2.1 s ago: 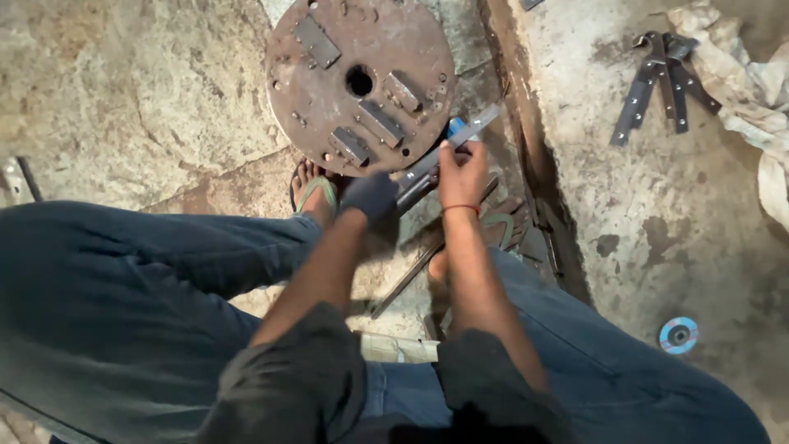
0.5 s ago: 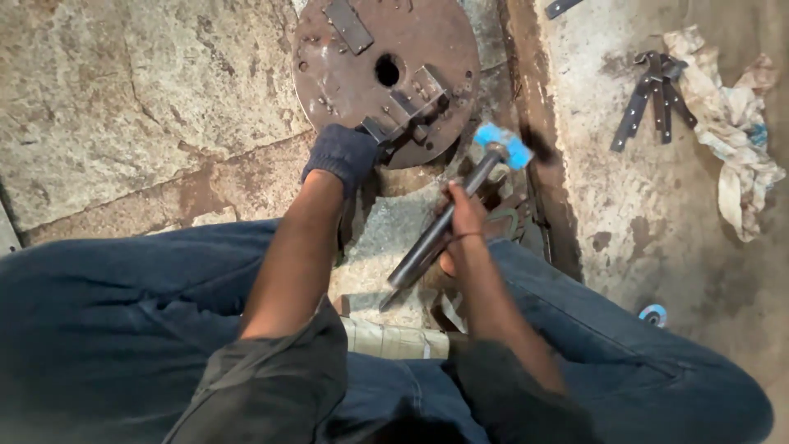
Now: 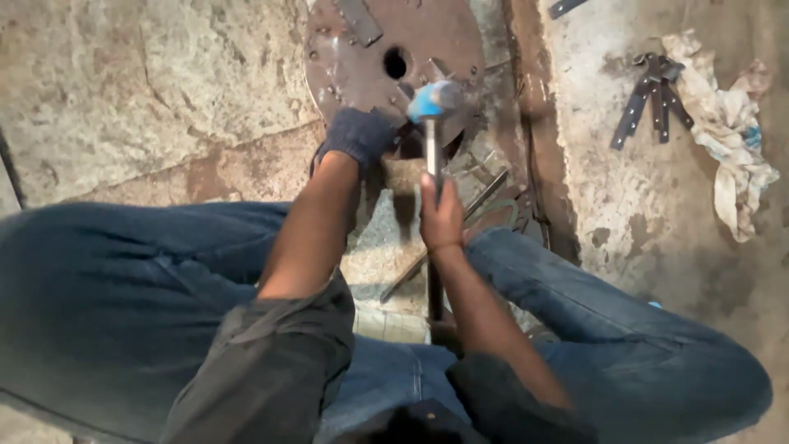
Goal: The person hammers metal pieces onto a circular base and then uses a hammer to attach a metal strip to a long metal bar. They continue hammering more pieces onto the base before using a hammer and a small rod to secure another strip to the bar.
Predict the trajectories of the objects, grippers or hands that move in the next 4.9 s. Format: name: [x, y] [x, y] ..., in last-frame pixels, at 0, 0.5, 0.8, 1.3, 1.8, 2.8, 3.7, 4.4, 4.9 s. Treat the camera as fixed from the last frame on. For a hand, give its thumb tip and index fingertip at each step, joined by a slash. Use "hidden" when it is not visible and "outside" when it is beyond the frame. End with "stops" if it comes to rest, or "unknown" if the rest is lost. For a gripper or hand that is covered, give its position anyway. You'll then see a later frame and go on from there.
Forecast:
flat metal strip with holes: [402, 126] [397, 130] [400, 117] [407, 132] [410, 128] [415, 132] [420, 138] [403, 153] [407, 146]
hammer with blue head: [434, 185] [430, 188] [440, 172] [437, 190] [450, 188] [457, 198] [455, 212] [435, 220] [450, 216]
left hand: [377, 148]/[370, 149] [370, 151]/[362, 153] [368, 158]/[361, 159] [378, 161]/[373, 161] [374, 155]/[368, 155] [381, 147]/[375, 146] [401, 160]/[394, 156] [406, 177]/[387, 154] [389, 149]/[382, 149]
right hand: [429, 179]/[437, 184] [424, 187]/[437, 194] [430, 177]/[440, 181] [425, 194]/[434, 201] [437, 187]/[446, 193] [440, 194]/[457, 194] [439, 203]/[443, 212] [423, 207]/[435, 214] [439, 195]/[449, 201]

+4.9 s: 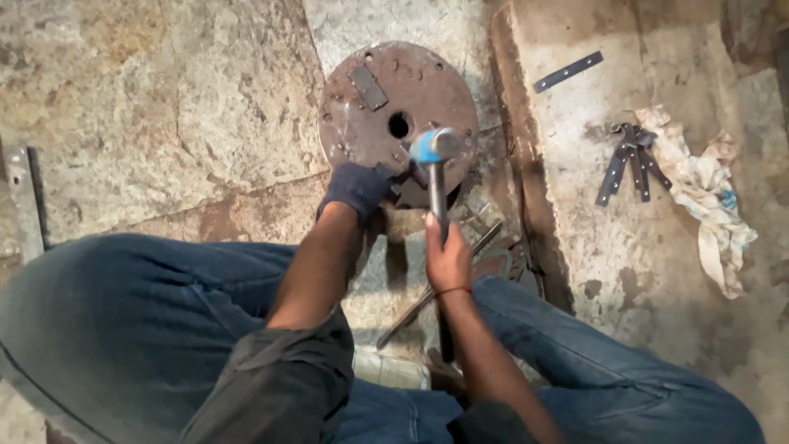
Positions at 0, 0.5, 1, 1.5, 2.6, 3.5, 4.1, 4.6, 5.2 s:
flat metal strip with holes: [401, 176] [392, 177] [393, 177] [458, 152] [508, 204] [550, 207] [548, 192] stops
hammer with blue head: [439, 226] [432, 229] [436, 232] [445, 244] [453, 225] stops
long thin metal bar: [440, 285] [440, 285] [440, 285] [440, 285] [437, 263] [474, 218] [537, 171] [537, 169] [536, 175]
left hand: [385, 178]/[378, 179] [367, 189]/[362, 193] [387, 193]/[374, 198] [444, 186]/[432, 192] [425, 273]/[422, 242] [484, 229]/[478, 213] [549, 182]/[553, 178] [547, 180]/[554, 170] [549, 184]/[543, 187]
right hand: [429, 219]/[439, 226] [417, 218]/[426, 226] [418, 221]/[421, 232] [433, 234]/[447, 238] [514, 199]/[518, 193] [559, 200]/[563, 200] [559, 184]/[564, 176] [561, 182]/[562, 177] [559, 186]/[559, 181]

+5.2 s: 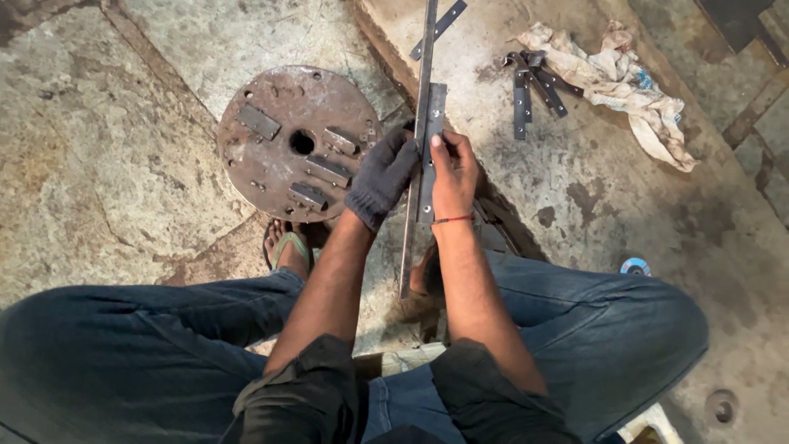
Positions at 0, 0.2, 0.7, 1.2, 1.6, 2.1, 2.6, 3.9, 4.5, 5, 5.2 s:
flat metal strip with holes: [432, 153] [426, 152] [428, 153] [424, 149] [422, 150] [416, 152] [407, 175] [349, 210] [330, 183] stops
hammer with blue head: [371, 219] [371, 219] [371, 219] [371, 219] [371, 219] [371, 219] [371, 219] [371, 219] [374, 216] [398, 225] [378, 200]
long thin metal bar: [419, 141] [414, 138] [415, 144] [409, 139] [408, 137] [402, 151] [393, 199] [386, 251] stops
left hand: [417, 145]/[419, 149] [413, 145]/[418, 148] [412, 143]/[416, 149] [406, 141]/[414, 142] [406, 145]/[413, 137] [402, 147]/[406, 137] [392, 188]/[390, 175] [325, 215]/[310, 191] [307, 207]/[308, 191] stops
right hand: [437, 141]/[438, 136] [431, 139]/[431, 135] [427, 140]/[427, 135] [427, 132]/[424, 128] [424, 135]/[421, 132] [419, 136]/[420, 127] [405, 161]/[414, 152] [364, 195]/[376, 193] [374, 213]/[390, 210] [403, 204]/[407, 215] [390, 196]/[402, 202]

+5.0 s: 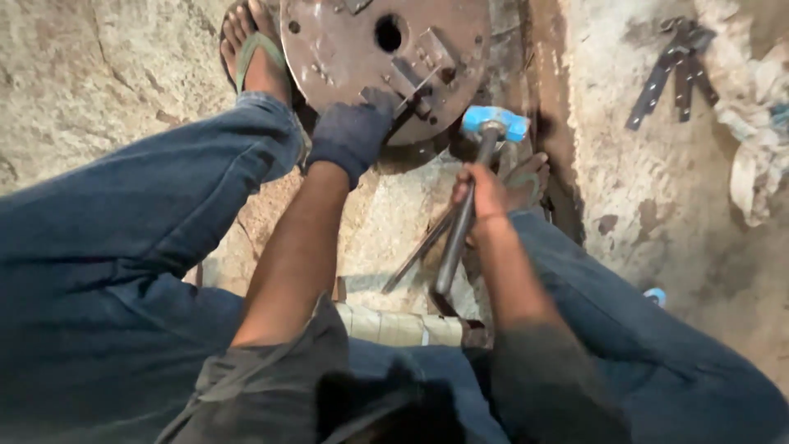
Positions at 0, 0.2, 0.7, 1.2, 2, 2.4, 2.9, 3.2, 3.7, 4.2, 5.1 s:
flat metal strip with holes: [409, 100] [407, 107] [409, 114] [403, 119] [405, 117] [399, 115] [405, 118] [410, 113] [410, 108] [404, 110] [458, 101]
hammer with blue head: [470, 201] [488, 182] [456, 198] [452, 193] [437, 191] [445, 185] [447, 197] [446, 204] [461, 199] [468, 205] [465, 221]
left hand: [372, 123]/[370, 99] [372, 124]/[373, 98] [372, 124]/[373, 114] [367, 126]/[368, 108] [370, 128]/[371, 115] [361, 133]/[357, 133] [366, 130]/[361, 129] [371, 131]/[365, 131] [373, 126]/[366, 126] [365, 133]/[359, 134] [440, 140]/[428, 132]
right hand: [468, 164]/[465, 178] [475, 162]/[482, 173] [440, 176]/[453, 186] [436, 178]/[450, 182] [422, 180]/[439, 185] [428, 169]/[447, 172] [430, 180]/[444, 186] [432, 186]/[442, 194] [442, 175]/[460, 174] [445, 170]/[457, 180] [445, 192]/[459, 198]

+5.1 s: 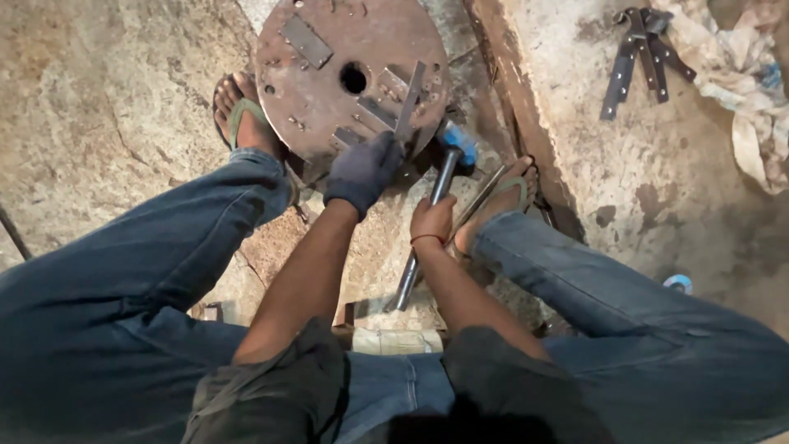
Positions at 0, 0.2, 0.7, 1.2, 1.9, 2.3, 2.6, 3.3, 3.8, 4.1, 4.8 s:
flat metal strip with holes: [407, 111] [426, 120] [484, 174] [488, 183] [518, 145] [515, 145] [511, 143] [508, 143] [515, 149] [518, 152] [500, 143]
hammer with blue head: [432, 216] [420, 206] [449, 233] stops
long thin metal bar: [459, 224] [459, 224] [459, 224] [479, 259] [577, 184] [568, 182] [565, 179] [572, 189] [569, 190] [557, 179] [539, 172]
left hand: [398, 149]/[388, 144] [414, 159]/[405, 150] [446, 217]/[439, 209] [439, 252]/[433, 227] [499, 131]/[511, 121] [504, 123]/[511, 119] [504, 122]/[505, 127] [500, 124]/[511, 117] [501, 129]/[508, 122] [493, 120]/[505, 113] [491, 121]/[499, 112]
right hand: [425, 196]/[441, 199] [412, 199]/[421, 202] [481, 166]/[472, 162] [491, 175]/[496, 170] [530, 130]/[531, 120] [523, 128]/[523, 112] [520, 128]/[522, 115] [517, 127]/[518, 117] [516, 132]/[514, 124] [554, 128]/[530, 113] [510, 129]/[522, 114]

